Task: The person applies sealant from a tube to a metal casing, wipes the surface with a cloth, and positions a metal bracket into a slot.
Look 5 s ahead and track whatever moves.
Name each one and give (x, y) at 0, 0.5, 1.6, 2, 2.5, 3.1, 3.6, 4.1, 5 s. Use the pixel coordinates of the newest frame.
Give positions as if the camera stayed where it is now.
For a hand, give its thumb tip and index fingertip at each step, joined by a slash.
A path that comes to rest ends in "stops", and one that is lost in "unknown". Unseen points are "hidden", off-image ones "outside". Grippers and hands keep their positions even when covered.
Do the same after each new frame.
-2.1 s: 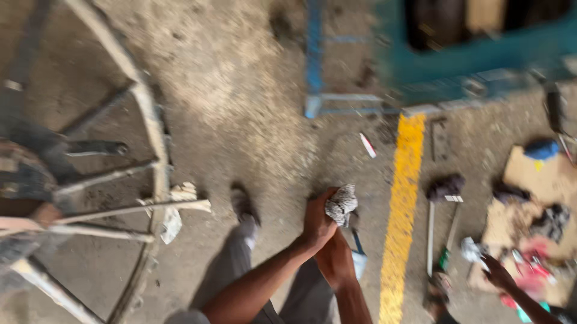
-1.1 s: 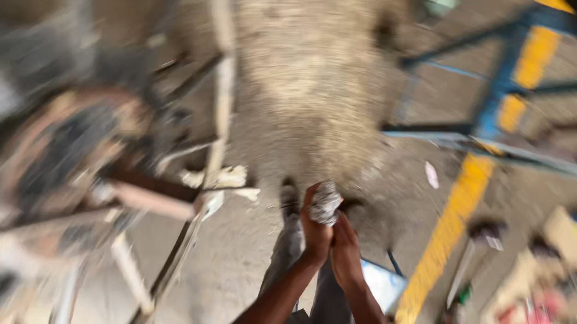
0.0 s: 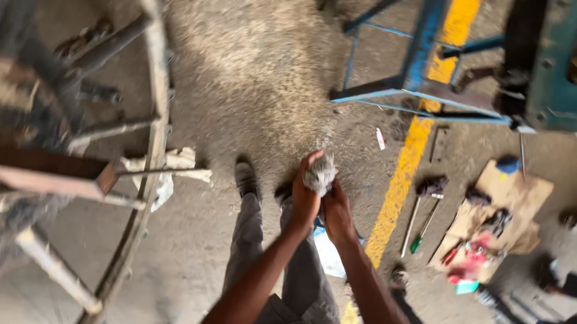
grey knitted cloth: (320, 175) (307, 171) (349, 217) (360, 205) (374, 128) outside outside outside outside
left hand: (322, 169)/(319, 150) (314, 156)/(315, 143) (349, 205)/(355, 184) (396, 212)/(404, 174) (392, 107)/(400, 83) outside outside outside outside
right hand: (321, 191)/(318, 177) (316, 202)/(312, 195) (381, 231)/(379, 214) (376, 197)/(363, 179) (392, 181)/(374, 182) outside outside outside outside

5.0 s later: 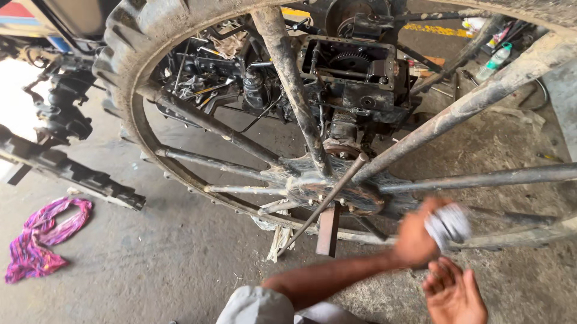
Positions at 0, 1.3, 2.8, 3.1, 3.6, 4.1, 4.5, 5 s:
grey knitted cloth: (447, 225) outside outside outside outside stops
left hand: (459, 243)/(454, 212) outside outside outside outside outside outside outside
right hand: (473, 273)/(441, 255) outside outside outside outside outside outside outside

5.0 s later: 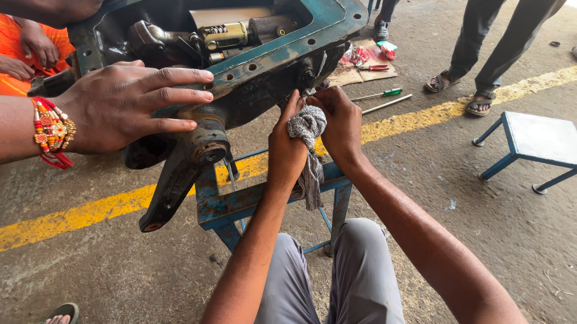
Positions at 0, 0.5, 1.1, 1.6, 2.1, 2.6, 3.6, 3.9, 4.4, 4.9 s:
grey knitted cloth: (308, 140) (306, 138) (304, 136) (294, 132) (288, 131) (289, 132) (292, 133) (292, 133) (285, 135) (281, 135)
left hand: (309, 120)/(296, 90) (310, 117)/(296, 89) (304, 114)/(294, 89) (292, 110)/(294, 95) (279, 108)/(287, 104) (279, 108)/(287, 104) (286, 108)/(294, 100) (285, 105)/(294, 101) (270, 103)/(297, 97) (268, 102)/(286, 95)
right hand: (312, 100)/(318, 96) (309, 105)/(317, 92) (305, 92)/(315, 88) (310, 96)/(314, 92) (303, 91)/(309, 95) (301, 96)/(310, 91) (308, 96)/(313, 88) stops

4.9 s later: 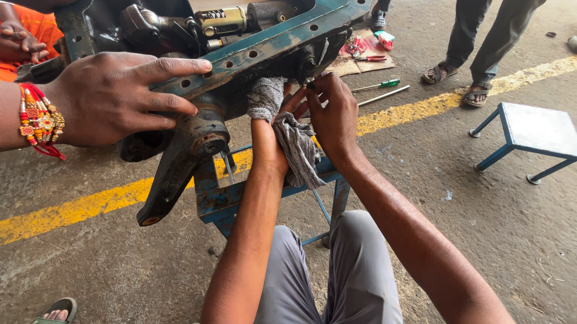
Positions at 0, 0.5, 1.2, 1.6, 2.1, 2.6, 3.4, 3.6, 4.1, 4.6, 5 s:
right hand: (310, 90)/(318, 86) (310, 85)/(318, 93) (304, 77)/(309, 89) (307, 78)/(311, 92) (306, 88)/(314, 100) (315, 78)/(311, 102) (297, 69)/(316, 66) (298, 64)/(310, 75) (380, 54)/(376, 63) (305, 85)/(317, 86) (310, 79)/(311, 97)

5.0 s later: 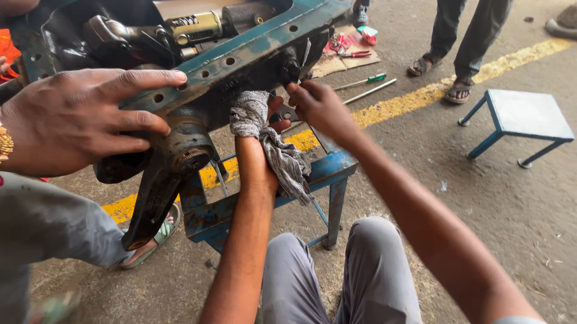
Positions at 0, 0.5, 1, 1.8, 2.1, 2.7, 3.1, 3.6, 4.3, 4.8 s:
grey knitted cloth: (266, 137) (331, 159) (340, 162) (336, 167) (335, 167) (333, 172) (333, 171) (331, 173) (325, 175) (330, 169)
flat metal bracket with holes: (283, 114) (302, 100) stops
small dark bolt: (291, 86) (310, 76) stops
left hand: (255, 107)/(265, 100) (334, 152)/(333, 133) (342, 160)/(342, 138) (339, 163)/(340, 142) (339, 165)/(339, 143) (339, 169)/(339, 147) (338, 171)/(338, 148) (335, 170)/(335, 147) (329, 168)/(331, 145) (334, 166)/(336, 142)
right hand: (294, 87)/(296, 105) (337, 44)/(344, 14) (345, 31)/(328, 15) (321, 65)/(331, 39) (319, 71)/(337, 39) (332, 50)/(362, 9) (325, 60)/(366, 12) (315, 88)/(349, 38) (311, 85)/(350, 23) (333, 17)/outside

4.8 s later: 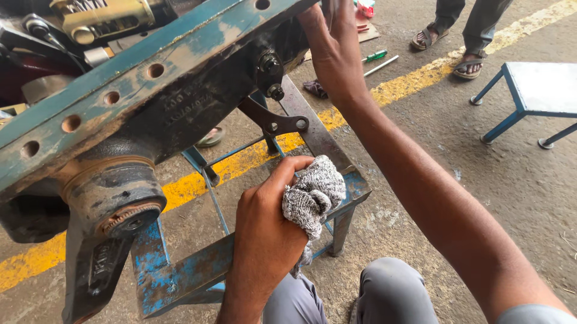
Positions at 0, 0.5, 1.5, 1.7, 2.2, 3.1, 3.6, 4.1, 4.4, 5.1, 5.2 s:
grey knitted cloth: (313, 196) (309, 194) (300, 210) (277, 234) outside outside (280, 273) (289, 272) (280, 273) (251, 275) (303, 263)
ring spanner with yellow band: hidden hidden hidden hidden outside (176, 308) (260, 220) (269, 226) (261, 227) (190, 244) (246, 234)
left hand: (317, 191)/(317, 163) (314, 188)/(314, 163) (308, 200)/(308, 172) (287, 215)/(280, 185) (244, 256)/(237, 227) (276, 262)/(284, 234) (296, 268)/(311, 238) (303, 265)/(317, 246) (296, 268)/(310, 244) (289, 220)/(263, 174) (341, 219)/(321, 170)
right hand: (302, 11)/outside (308, 5)/outside (284, 69)/(311, 24) (274, 89)/(300, 40) (291, 40)/(283, 40) (273, 82)/(273, 62) (311, 59)/(298, 23) (304, 63)/(267, 42) (308, 81)/(269, 81) (392, 258)/(356, 255) (374, 282)/(347, 276)

